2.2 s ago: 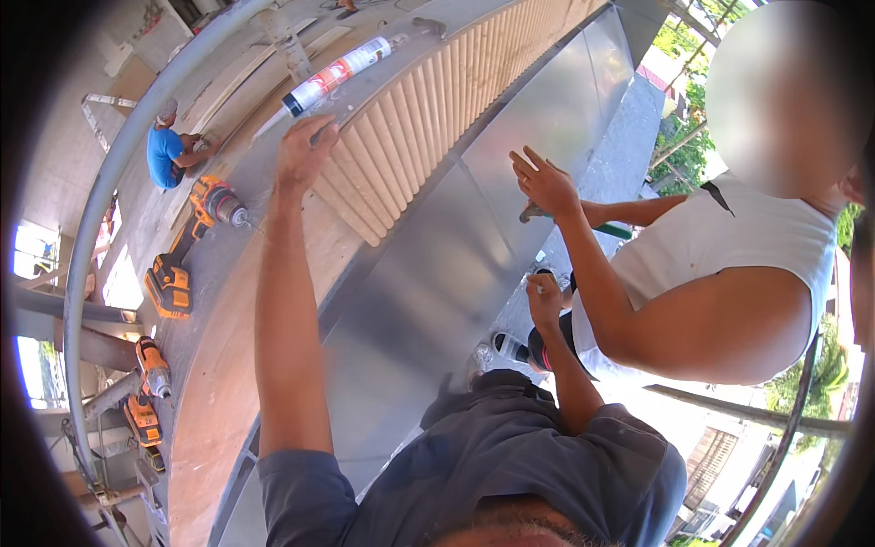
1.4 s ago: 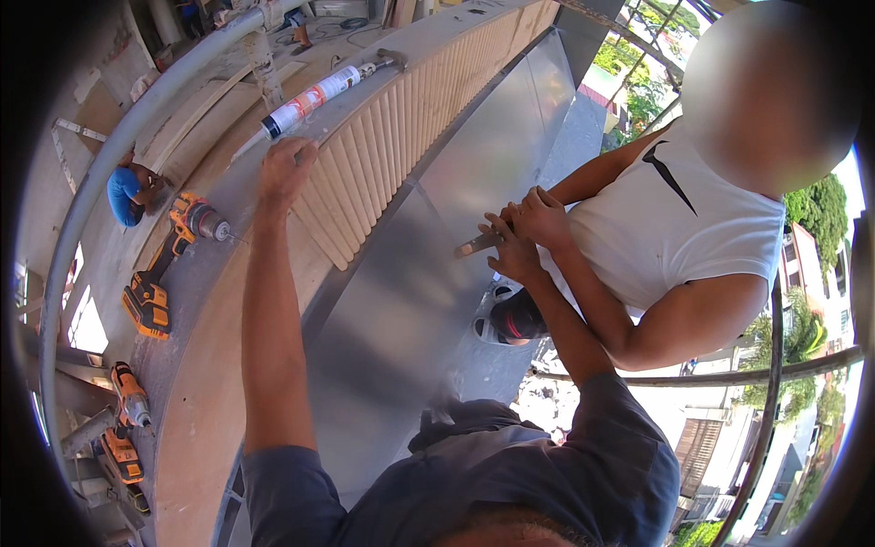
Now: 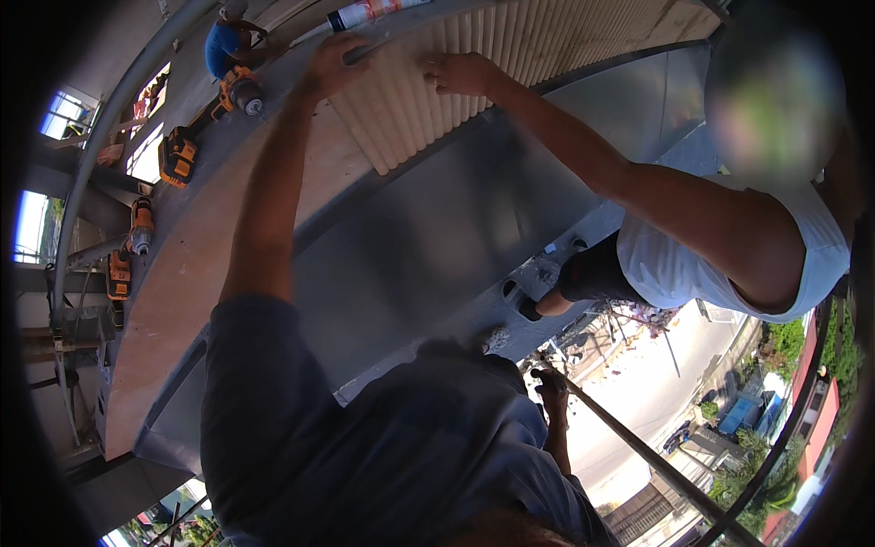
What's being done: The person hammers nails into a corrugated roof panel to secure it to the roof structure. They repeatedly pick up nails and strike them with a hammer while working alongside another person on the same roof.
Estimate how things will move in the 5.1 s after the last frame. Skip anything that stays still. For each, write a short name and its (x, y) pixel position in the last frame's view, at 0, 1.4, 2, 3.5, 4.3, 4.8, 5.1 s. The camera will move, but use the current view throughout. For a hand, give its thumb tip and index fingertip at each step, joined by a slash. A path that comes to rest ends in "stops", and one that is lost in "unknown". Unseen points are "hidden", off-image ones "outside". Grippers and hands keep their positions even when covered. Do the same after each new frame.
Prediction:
claw hammer with green handle: (550, 387) (582, 376) hidden (632, 310) (636, 312) (602, 305) (596, 311)
left hand: (367, 60)/(367, 40) (323, 60)/(319, 54) outside outside (628, 92)/(627, 87) (510, 245)/(516, 250) (472, 244)/(469, 252)
right hand: (540, 379)/(541, 364) (576, 363)/(575, 355) (610, 338)/(603, 347) (633, 285)/(628, 299) (635, 296)/(632, 301) (596, 296)/(598, 297) (590, 302)/(588, 302)

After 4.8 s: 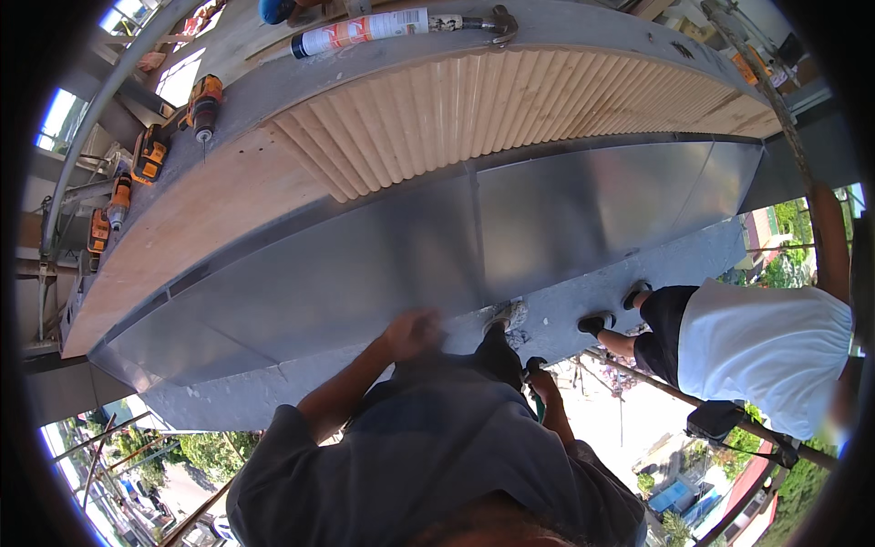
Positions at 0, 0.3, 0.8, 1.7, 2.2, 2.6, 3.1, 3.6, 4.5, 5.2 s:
claw hammer with green handle: (535, 383) (524, 387) (513, 351) (507, 298) (515, 306) (463, 165) (405, 104) (399, 111) (428, 368) (436, 365)
left hand: (433, 317)/(438, 323) (381, 315)/(372, 324) (409, 331)/(398, 345) (457, 263)/(463, 276) (434, 274)/(444, 276) (375, 285)/(387, 285) (333, 269)/(342, 272) (301, 165)/(314, 175) (312, 334)/(312, 333) (330, 278)/(339, 278)
right hand: (528, 375)/(529, 377) (520, 379)/(518, 378) (498, 351)/(495, 328) (487, 289)/(489, 284) (493, 291)/(504, 279) (424, 154)/(471, 140) (365, 104)/(409, 87) (380, 101)/(408, 93) (432, 345)/(449, 341) (444, 342)/(458, 340)

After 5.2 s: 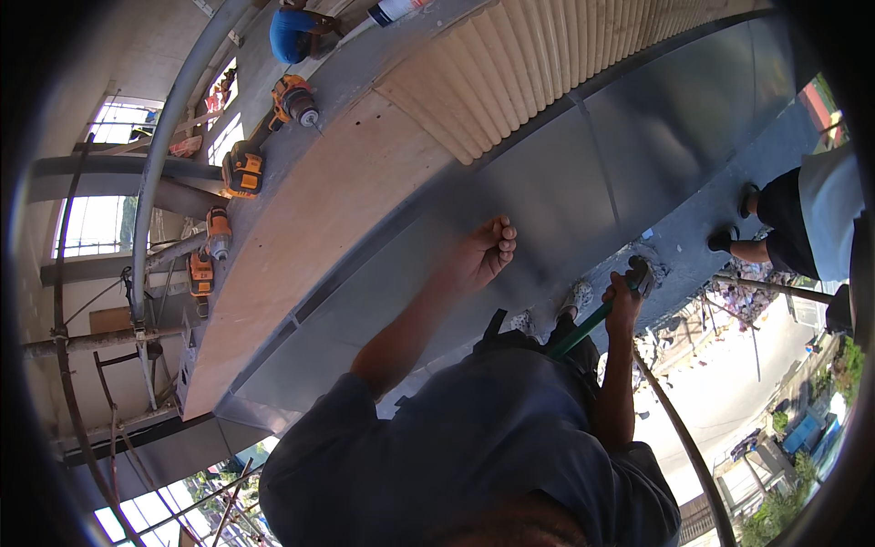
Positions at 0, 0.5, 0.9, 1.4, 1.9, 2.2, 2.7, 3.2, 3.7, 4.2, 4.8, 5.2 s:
claw hammer with green handle: (611, 301) (598, 312) (601, 311) (596, 311) (558, 254) (555, 266) (547, 261) (555, 305) (561, 309) (559, 309) (576, 304) (593, 300)
left hand: (497, 223)/(506, 222) (439, 120)/(449, 124) (425, 169)/(427, 167) (456, 203)/(464, 207) (511, 206)/(516, 206) (511, 218)/(521, 226) (509, 214)/(519, 216) (473, 64)/(477, 53) (461, 37)/(467, 27) (459, 42)/(465, 34) (475, 45)/(477, 40) (483, 43)/(484, 42)
right hand: (614, 273)/(625, 269) (606, 285)/(611, 281) (604, 283)/(611, 279) (598, 285)/(604, 280) (537, 243)/(552, 206) (537, 241)/(555, 210) (528, 245)/(541, 239) (539, 287)/(552, 268) (557, 294)/(562, 279) (556, 295)/(561, 279) (577, 286)/(581, 275) (591, 284)/(598, 271)

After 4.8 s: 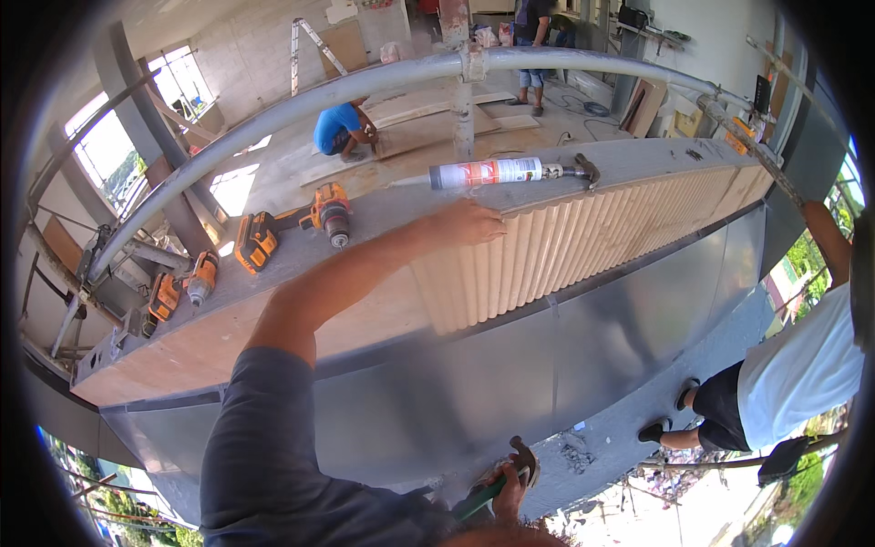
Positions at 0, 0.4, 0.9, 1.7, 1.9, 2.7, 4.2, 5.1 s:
claw hammer with green handle: (502, 479) (519, 477) (513, 477) (506, 291) (509, 283) (507, 280) (521, 291) (521, 294)
right hand: (506, 464)/(512, 454) (521, 464)/(529, 454) (514, 463)/(518, 458) (520, 294)/(490, 289) (521, 281)/(491, 285) (511, 283)/(489, 289) (522, 292)/(496, 290) (527, 294)/(498, 297)

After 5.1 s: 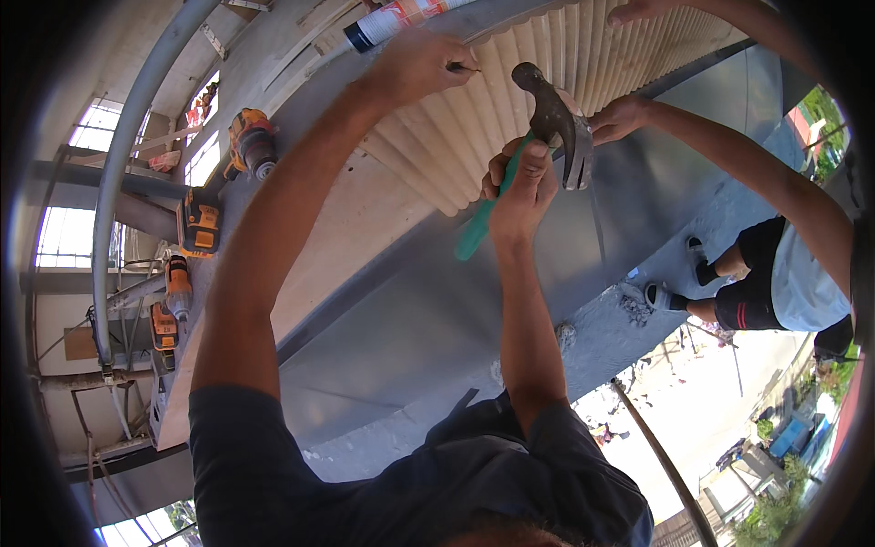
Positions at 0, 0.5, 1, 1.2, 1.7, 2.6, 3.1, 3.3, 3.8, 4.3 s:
claw hammer with green handle: (533, 145) (512, 136) (528, 135) (507, 134) (509, 137) (517, 140) (497, 272) (519, 208) (503, 146) (525, 165)
left hand: (467, 73)/(473, 61) (466, 73)/(467, 64) (467, 71)/(467, 62) (467, 73)/(467, 64) (467, 75)/(467, 66) (468, 74)/(466, 68) (456, 72)/(451, 53) stops
right hand: (542, 143)/(502, 156) (512, 133)/(482, 145) (542, 137)/(499, 143) (520, 128)/(489, 145) (511, 131)/(482, 149) (519, 142)/(492, 149) (502, 238)/(487, 254) (523, 232)/(487, 228) (514, 166)/(467, 172) (518, 185)/(471, 174)

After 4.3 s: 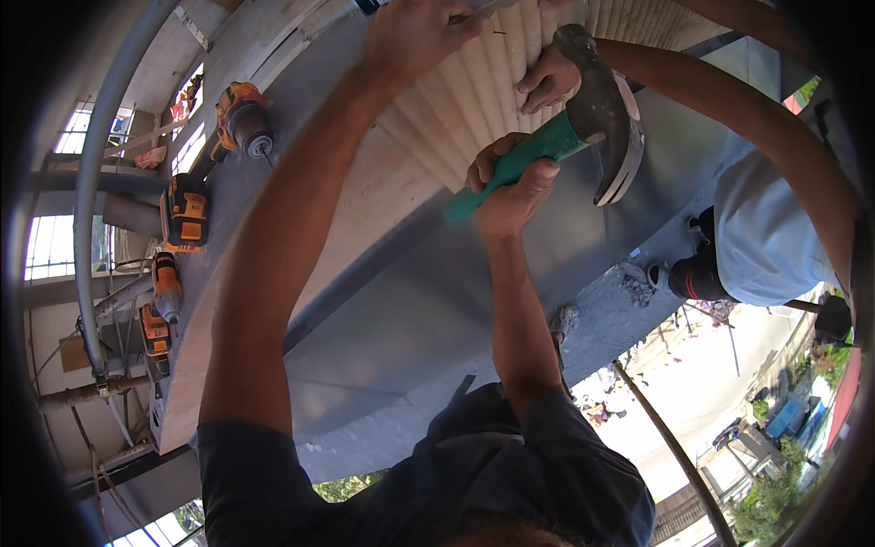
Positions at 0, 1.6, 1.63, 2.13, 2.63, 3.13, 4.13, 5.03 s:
claw hammer with green handle: (558, 137) (546, 115) (546, 114) (577, 121) (540, 97) (569, 125) (571, 126) (544, 102)
left hand: (481, 24)/(467, 18) (484, 42)/(496, 31) (485, 40)/(497, 31) (480, 42)/(492, 31) (481, 41)/(490, 32) (478, 40)/(490, 30) (480, 39)/(489, 31) (474, 23)/(473, 12)
right hand: (555, 158)/(494, 146) (572, 122)/(515, 155) (567, 121)/(511, 156) (596, 133)/(523, 147) (562, 119)/(505, 145) (586, 134)/(514, 147) (589, 140)/(514, 145) (566, 114)/(506, 144)

